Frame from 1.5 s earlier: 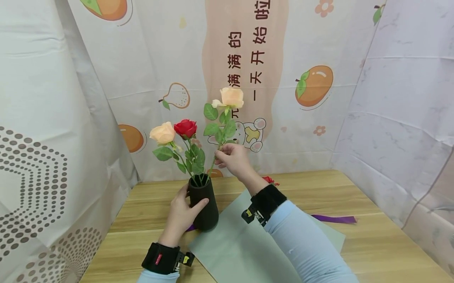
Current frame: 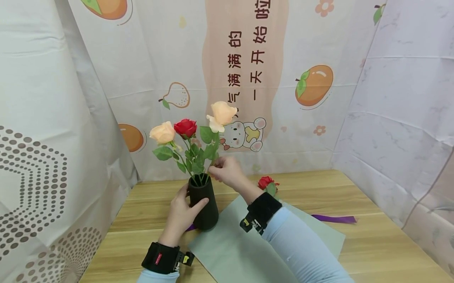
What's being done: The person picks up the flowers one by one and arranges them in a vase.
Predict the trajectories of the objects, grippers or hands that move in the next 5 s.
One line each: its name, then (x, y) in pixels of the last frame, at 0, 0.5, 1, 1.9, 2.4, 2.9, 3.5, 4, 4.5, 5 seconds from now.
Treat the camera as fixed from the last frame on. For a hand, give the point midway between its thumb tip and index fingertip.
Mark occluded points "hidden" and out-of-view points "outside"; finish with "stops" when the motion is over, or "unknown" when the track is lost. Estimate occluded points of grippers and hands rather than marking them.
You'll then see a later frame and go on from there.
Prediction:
peach rose with leafy stem: (216, 140) (208, 146) (202, 149) stops
right hand: (214, 171) (211, 177) (211, 177) (213, 164) (206, 168) (207, 168) (210, 169) (210, 168) (222, 163) (239, 171)

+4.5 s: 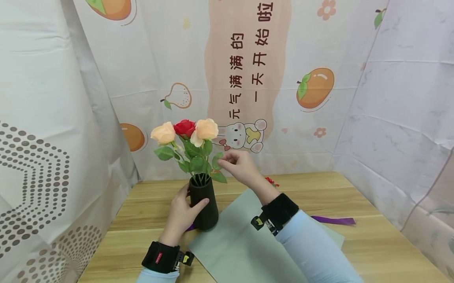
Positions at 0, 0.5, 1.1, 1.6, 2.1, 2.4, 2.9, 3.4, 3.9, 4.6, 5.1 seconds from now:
red rose with leafy stem: (272, 185) (272, 185) (272, 185) (272, 185) (272, 185) (272, 185) (272, 185) (275, 199) stops
right hand: (223, 163) (240, 172) (255, 183) (267, 189) (273, 193) (278, 201) (279, 212) (278, 217) (279, 217) (281, 218) (281, 214)

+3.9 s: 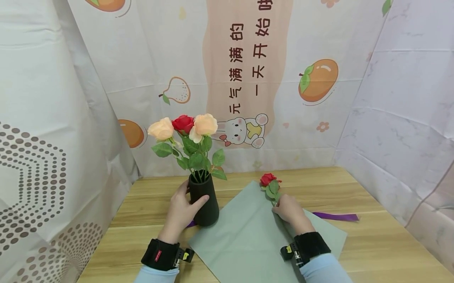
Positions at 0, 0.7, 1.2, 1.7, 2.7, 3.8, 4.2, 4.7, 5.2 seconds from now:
red rose with leafy stem: (275, 201) (276, 201) (276, 199) (275, 194) (271, 181) (266, 176) (265, 167) (266, 151) (264, 139)
right hand: (280, 213) (282, 215) (283, 211) (282, 203) (275, 189) (268, 186) (265, 177) (264, 163) (261, 151)

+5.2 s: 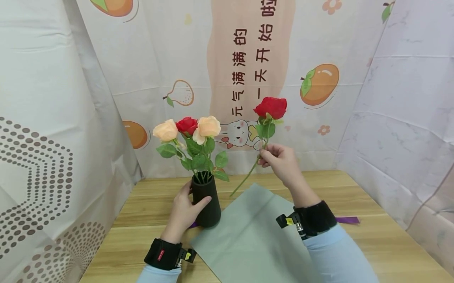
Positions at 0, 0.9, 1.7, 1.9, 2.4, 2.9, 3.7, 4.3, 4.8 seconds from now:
red rose with leafy stem: (266, 141) (261, 128) (248, 125) (243, 126) (231, 132) (222, 137) (214, 149) (211, 155) (206, 158)
right hand: (264, 153) (257, 141) (244, 137) (240, 137) (232, 143) (226, 149) (219, 159) (215, 167) (213, 170)

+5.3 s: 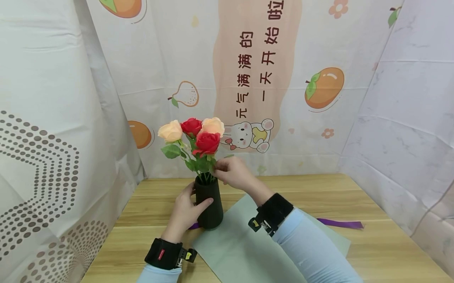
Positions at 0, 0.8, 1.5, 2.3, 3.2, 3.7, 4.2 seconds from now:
red rose with leafy stem: (208, 162) (205, 168) (200, 173) stops
right hand: (216, 174) (213, 176) (211, 175) (212, 176) (217, 174) (227, 169) (251, 169)

